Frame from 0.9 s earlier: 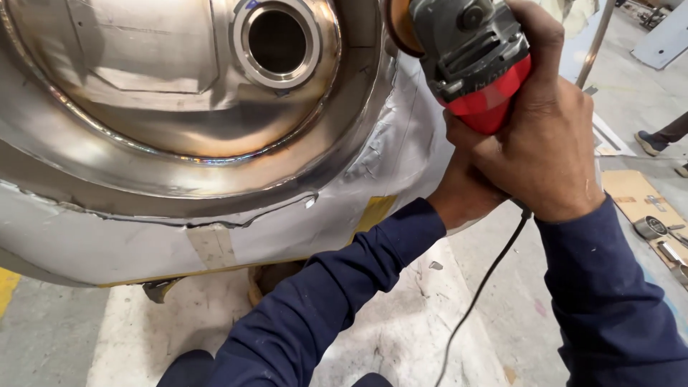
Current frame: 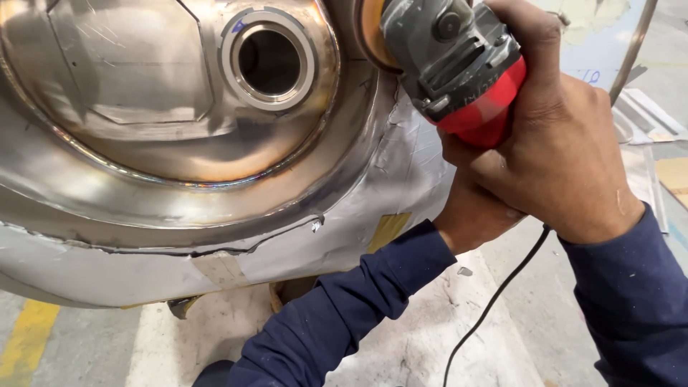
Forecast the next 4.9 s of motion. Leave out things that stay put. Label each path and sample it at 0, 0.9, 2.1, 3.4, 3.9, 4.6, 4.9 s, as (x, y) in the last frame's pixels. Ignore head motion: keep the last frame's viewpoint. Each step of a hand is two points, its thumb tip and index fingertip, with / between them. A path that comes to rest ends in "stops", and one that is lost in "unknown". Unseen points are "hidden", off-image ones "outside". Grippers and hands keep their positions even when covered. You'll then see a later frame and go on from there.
red and gray angle grinder: (457, 65) (447, 94) (445, 96) (446, 83) (390, 209) (420, 51) (421, 51)
left hand: (550, 192)/(540, 176) (535, 214)/(524, 185) (522, 221)/(518, 200) (538, 213)/(526, 198) (487, 284)/(477, 241) (538, 173)/(524, 143) (536, 179)/(520, 155)
right hand: (452, 130)/(504, 10) (448, 153)/(502, 42) (449, 156)/(503, 54) (443, 151)/(492, 37) (400, 266)/(423, 176) (432, 120)/outside (434, 119)/outside

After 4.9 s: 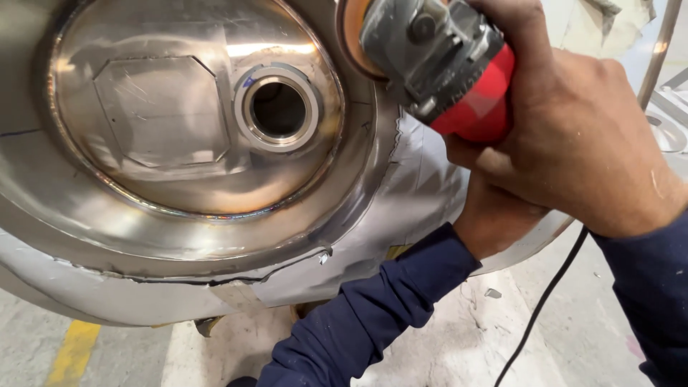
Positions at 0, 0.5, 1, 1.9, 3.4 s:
red and gray angle grinder: (439, 65) (428, 67) (370, 267) outside (397, 237)
left hand: (568, 191)/(550, 166) (549, 185)/(529, 144) (475, 313)/(491, 274) (593, 119)/(572, 77) (490, 337)/(479, 299)
right hand: (455, 134)/outside (450, 134)/(476, 12) (403, 312)/(409, 227) (450, 68)/outside (374, 295)/(390, 231)

